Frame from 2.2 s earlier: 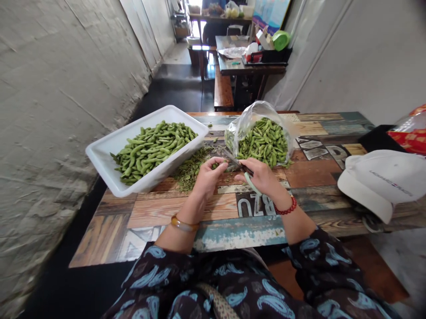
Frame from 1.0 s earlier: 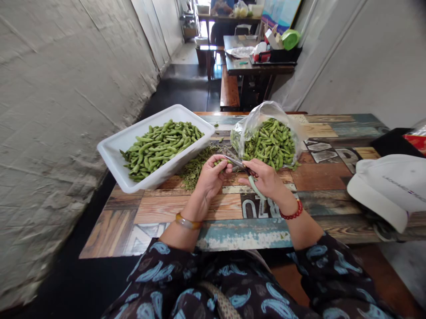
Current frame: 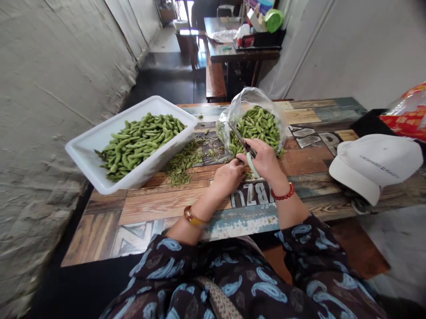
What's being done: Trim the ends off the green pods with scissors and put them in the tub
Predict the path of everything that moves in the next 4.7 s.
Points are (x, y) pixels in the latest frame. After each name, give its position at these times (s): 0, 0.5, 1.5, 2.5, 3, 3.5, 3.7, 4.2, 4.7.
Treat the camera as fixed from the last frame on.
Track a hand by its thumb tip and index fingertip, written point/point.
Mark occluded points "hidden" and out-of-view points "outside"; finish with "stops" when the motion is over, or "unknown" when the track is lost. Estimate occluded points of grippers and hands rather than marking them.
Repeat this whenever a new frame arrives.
scissors with pale green handles: (247, 150) (242, 154) (233, 161) (239, 155) (233, 160) (232, 159) (232, 160) (237, 155) (238, 157)
small handful of green pods: (208, 159) (210, 156) (209, 160) (204, 162) (203, 163) (206, 166) (207, 166) (198, 162) (132, 119)
left hand: (245, 175)/(246, 176) (221, 155)/(220, 151) (224, 155)/(222, 159) (214, 151)/(209, 154) (210, 150)/(205, 152) (214, 152)/(210, 154) (214, 153)/(211, 155) (201, 148)/(200, 149) (148, 122)/(142, 112)
right hand: (237, 154)/(239, 142) (232, 162)/(234, 146) (226, 172)/(224, 156) (228, 164)/(231, 149) (224, 172)/(226, 155) (223, 171)/(225, 155) (224, 170)/(225, 156) (228, 163)/(231, 151) (230, 163)/(232, 152)

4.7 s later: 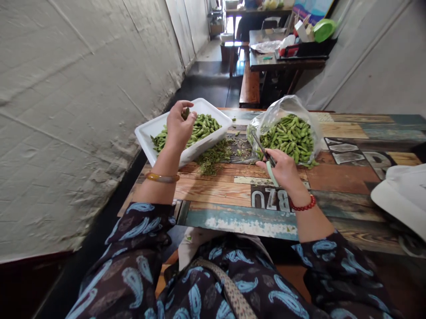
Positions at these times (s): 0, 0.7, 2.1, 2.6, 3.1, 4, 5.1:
scissors with pale green handles: (266, 158) (276, 153) (321, 135) (304, 137) (335, 140) (343, 138) (319, 143)
clear plastic bag of green pods: (286, 134) (286, 134) (282, 134) (284, 143) (289, 151) (295, 142) (280, 151)
left hand: (196, 116)/(194, 107) (238, 138)/(240, 138) (271, 105)/(272, 111) (276, 117)/(278, 124) (275, 151)/(272, 128) (284, 102)/(282, 114) (263, 123)/(268, 124)
right hand: (257, 162)/(260, 152) (265, 154)/(268, 145) (308, 134)/(314, 126) (296, 142)/(304, 130) (323, 136)/(329, 134) (332, 138)/(332, 132) (309, 140)/(314, 138)

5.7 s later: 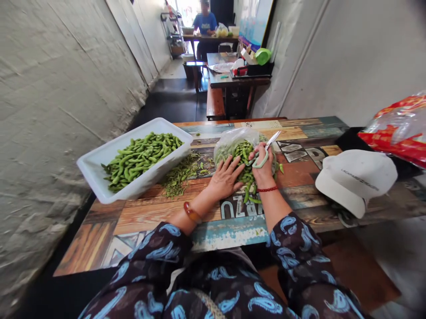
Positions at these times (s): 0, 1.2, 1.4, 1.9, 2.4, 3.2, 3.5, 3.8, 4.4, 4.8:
scissors with pale green handles: (266, 150) (267, 151) (249, 152) (248, 152) (251, 154) (249, 157) (249, 155) (244, 158) (230, 167) (238, 160)
small handful of green pods: hidden hidden hidden hidden (226, 174) (218, 179) (215, 178) (216, 177) (216, 174) (219, 175)
left hand: (242, 185)/(245, 166) (223, 176)/(226, 173) (205, 171)/(207, 168) (202, 173)/(205, 174) (222, 178)/(224, 170) (220, 177)/(218, 176) (216, 169)/(220, 169) (220, 174)/(221, 165) (223, 176)/(223, 167) (224, 175)/(228, 171)
right hand: (259, 144)/(261, 147) (256, 149)/(262, 138) (242, 156)/(245, 144) (239, 158)/(243, 146) (241, 157)/(245, 145) (239, 159)/(243, 148) (239, 156)/(243, 147) (234, 159)/(237, 150) (224, 172)/(224, 163) (226, 164)/(231, 158)

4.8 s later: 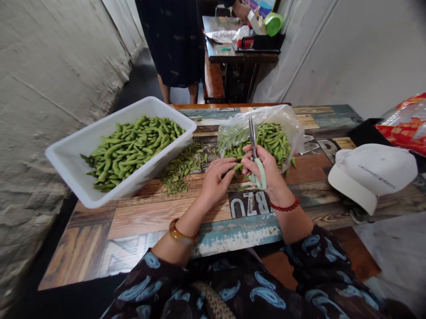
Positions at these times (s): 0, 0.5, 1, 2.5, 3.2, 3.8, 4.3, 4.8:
scissors with pale green handles: (255, 155) (252, 160) (238, 170) (239, 175) (239, 177) (238, 178) (235, 177) (241, 171)
small handful of green pods: (230, 171) (222, 175) (216, 170) (210, 170) (213, 173) (216, 176) (215, 175) (207, 169)
left hand: (236, 171)/(241, 166) (228, 167)/(226, 167) (216, 165)/(220, 162) (219, 168)/(219, 167) (226, 174)/(226, 176) (230, 178)/(230, 178) (228, 177)/(229, 176) (215, 164)/(207, 168)
right hand: (241, 160)/(245, 151) (237, 165)/(239, 151) (226, 179)/(226, 162) (238, 185)/(231, 171) (235, 187)/(231, 173) (233, 187)/(230, 173) (232, 185)/(228, 174) (234, 178)/(235, 164)

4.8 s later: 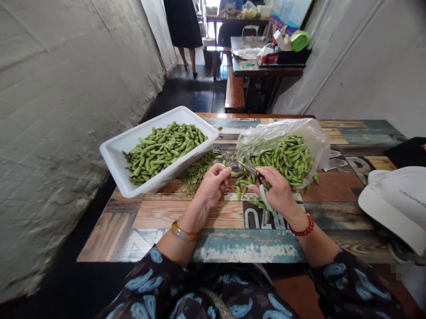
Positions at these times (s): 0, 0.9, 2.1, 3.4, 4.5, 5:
scissors with pale green handles: (259, 179) (252, 184) (257, 179) (253, 183) stops
small handful of green pods: (226, 174) (231, 179) (231, 175) (231, 179) (228, 185) (231, 179)
left hand: (234, 169)/(226, 173) (242, 180)/(240, 175) (235, 177)/(238, 177) (245, 181)/(247, 182) (239, 172)/(235, 173) (244, 177)/(245, 178)
right hand: (250, 186)/(253, 172) (246, 191)/(245, 177) (251, 185)/(251, 172) (247, 193)/(246, 177) stops

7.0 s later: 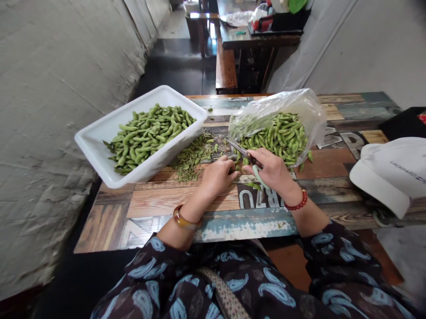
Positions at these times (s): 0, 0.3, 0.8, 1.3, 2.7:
small handful of green pods: (232, 169) (225, 163) (222, 162) (221, 161) (215, 162)
left hand: (238, 173)/(235, 175) (236, 167)/(232, 167) (233, 158)/(233, 157) (236, 161)/(233, 161) (223, 150)/(217, 155)

